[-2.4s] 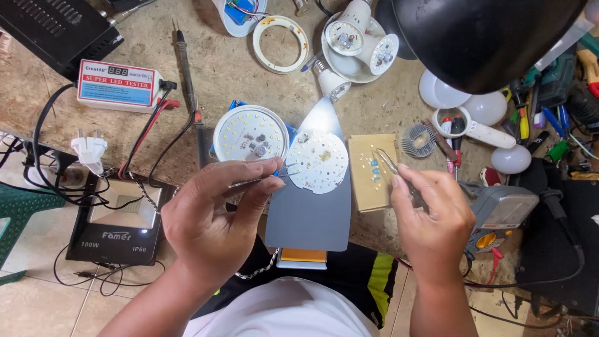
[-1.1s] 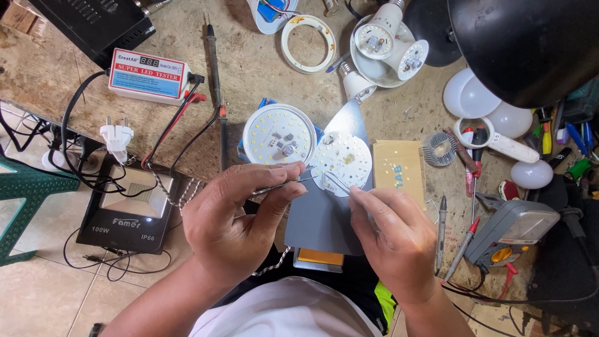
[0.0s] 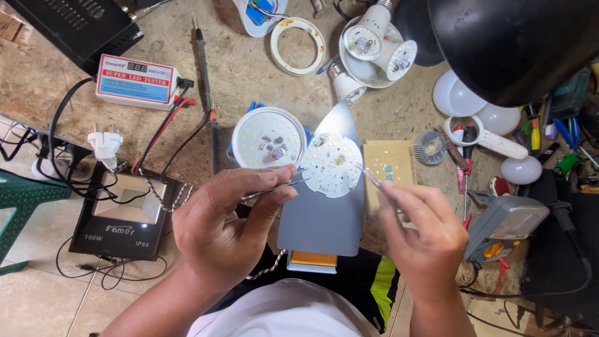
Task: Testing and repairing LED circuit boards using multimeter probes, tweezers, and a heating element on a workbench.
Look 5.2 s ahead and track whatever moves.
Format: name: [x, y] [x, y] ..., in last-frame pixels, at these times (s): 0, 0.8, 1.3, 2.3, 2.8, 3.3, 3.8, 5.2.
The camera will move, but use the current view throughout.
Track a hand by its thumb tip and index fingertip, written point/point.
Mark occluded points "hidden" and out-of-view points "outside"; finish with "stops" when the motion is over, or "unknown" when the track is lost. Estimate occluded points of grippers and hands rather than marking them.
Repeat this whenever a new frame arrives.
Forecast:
straight metal tweezers: [262, 191] [265, 194] [260, 194] [267, 192] [265, 192] [264, 192] [270, 188] [275, 190]
curved-tip metal tweezers: [386, 192] [392, 203] [345, 205] [408, 188] [409, 186] [406, 180] [371, 210] [415, 222]
right hand: [380, 198]/[388, 185] [384, 205]/[392, 193] [343, 210]/[341, 201] [405, 189]/[409, 179] [405, 184]/[411, 175] [401, 180]/[405, 171] [362, 217]/[370, 198] [408, 222]/[414, 212]

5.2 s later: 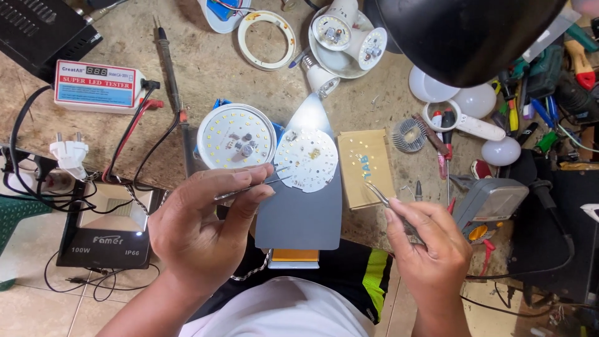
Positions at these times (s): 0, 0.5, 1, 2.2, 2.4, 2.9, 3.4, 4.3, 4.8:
straight metal tweezers: [243, 190] [238, 198] [232, 205] [230, 206] [235, 202] [246, 201] stops
curved-tip metal tweezers: [395, 212] [339, 198] [320, 194] [352, 194] [385, 192] [393, 198] [334, 191] [362, 180] [401, 171]
left hand: [267, 189]/[243, 183] [262, 195]/[243, 191] [256, 201]/[240, 199] [253, 203]/[234, 200] [251, 201]/[229, 201] [260, 198]/[238, 200] [266, 197]/[250, 192] stops
right hand: [388, 212]/[393, 202] [336, 209]/[339, 190] [318, 199]/[317, 186] [346, 202]/[351, 186] [382, 193]/[384, 184] [388, 199]/[392, 188] [331, 198]/[332, 185] [358, 188]/[365, 175] [397, 171]/[399, 160]

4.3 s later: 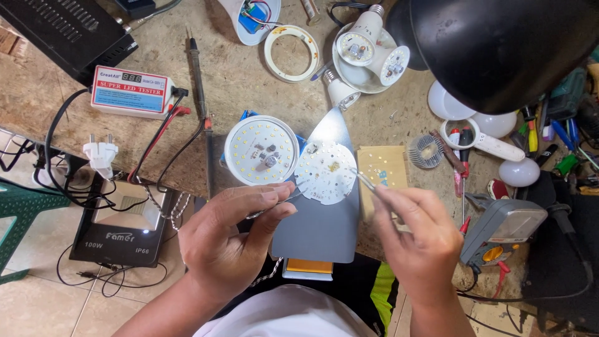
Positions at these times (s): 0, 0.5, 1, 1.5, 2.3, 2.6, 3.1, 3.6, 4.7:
straight metal tweezers: [268, 207] [270, 206] [266, 208] [363, 149] [360, 140] [272, 186] [236, 199] [241, 199] [259, 201]
curved-tip metal tweezers: [380, 195] [418, 188] [424, 190] [421, 191] [458, 193] [376, 196] [342, 187] [368, 183] [364, 191]
left hand: [288, 205]/[277, 200] [289, 205]/[273, 201] [287, 206]/[270, 204] [396, 148]/[386, 142] [391, 144]/[376, 132] [281, 195]/[252, 188] [250, 204]/[219, 205] [251, 204]/[224, 204] [271, 206]/[245, 205]
right hand: [376, 202]/[383, 189] [414, 187]/[417, 177] [420, 190]/[425, 179] [417, 193]/[421, 182] [454, 196]/[468, 185] [372, 206]/[378, 189] [340, 194]/[340, 180] [364, 189]/[367, 179] [357, 200]/[361, 185]

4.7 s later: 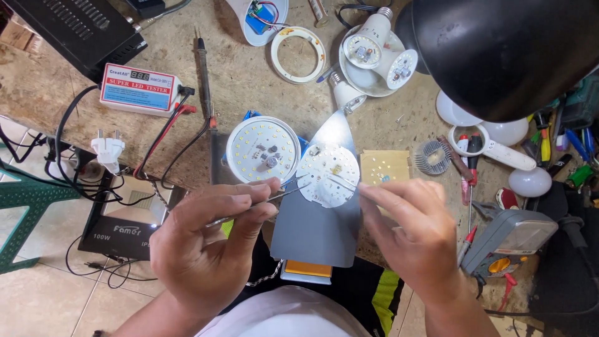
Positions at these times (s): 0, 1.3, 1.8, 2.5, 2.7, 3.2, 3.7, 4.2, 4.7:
curved-tip metal tweezers: [365, 196] [406, 191] [410, 215] [351, 179] [349, 179] [386, 184] [409, 193] [380, 187] [354, 179]
right hand: [358, 204]/[362, 189] [403, 198]/[407, 186] [405, 219]/[408, 209] [348, 184]/[348, 174] [346, 184]/[345, 174] [381, 190]/[386, 180] [401, 196]/[406, 183] [374, 191]/[378, 180] [346, 179]/[349, 171]

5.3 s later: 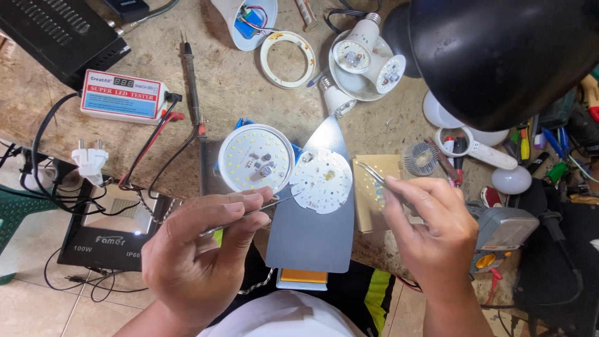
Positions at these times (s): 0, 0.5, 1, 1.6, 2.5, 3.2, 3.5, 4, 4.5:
curved-tip metal tweezers: [391, 188] [403, 199] [356, 183] [351, 185] [351, 185] [397, 206] [399, 213] [407, 229] [361, 185]
left hand: [261, 213]/[237, 214] [270, 215]/[250, 216] [265, 216]/[242, 213] [258, 213]/[237, 211] [257, 213]/[234, 214] [256, 212]/[232, 211] [262, 215]/[240, 213] [267, 216]/[245, 214] [263, 213]/[241, 208]
right hand: [388, 192]/[388, 182] [395, 201]/[397, 188] [348, 187]/[350, 175] [344, 186]/[346, 177] [342, 186]/[344, 176] [391, 207]/[393, 197] [393, 216]/[395, 206] [403, 230]/[407, 219] [355, 188]/[357, 176]

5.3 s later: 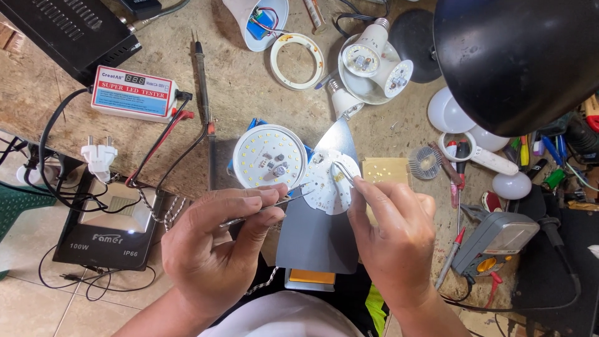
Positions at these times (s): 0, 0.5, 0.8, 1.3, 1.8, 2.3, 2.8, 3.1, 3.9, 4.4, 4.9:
straight metal tweezers: [264, 206] [265, 206] [275, 211] [266, 213] [245, 212] [248, 211] [255, 217] [266, 231] [285, 213] [291, 207] [312, 204]
curved-tip metal tweezers: [359, 187] [413, 228] [409, 245] [371, 224] [343, 199] [342, 197] [343, 196] [344, 195] [346, 186] [384, 181] [386, 189]
left hand: [275, 211]/[254, 208] [274, 212]/[252, 208] [282, 217]/[261, 214] [275, 217]/[255, 215] [259, 215]/[235, 215] [261, 215]/[240, 213] [266, 222]/[244, 223] [283, 232]/[266, 229] [303, 219]/[296, 214] [302, 216]/[302, 213] [331, 208]/[328, 197]
right hand: [355, 189]/[355, 184] [407, 231]/[411, 219] [403, 247]/[408, 235] [367, 233]/[372, 219] [345, 204]/[342, 197] [346, 203]/[342, 195] [349, 201]/[342, 194] [348, 199]/[344, 193] [347, 191]/[343, 184] [382, 190]/[386, 178] [381, 197]/[383, 184]

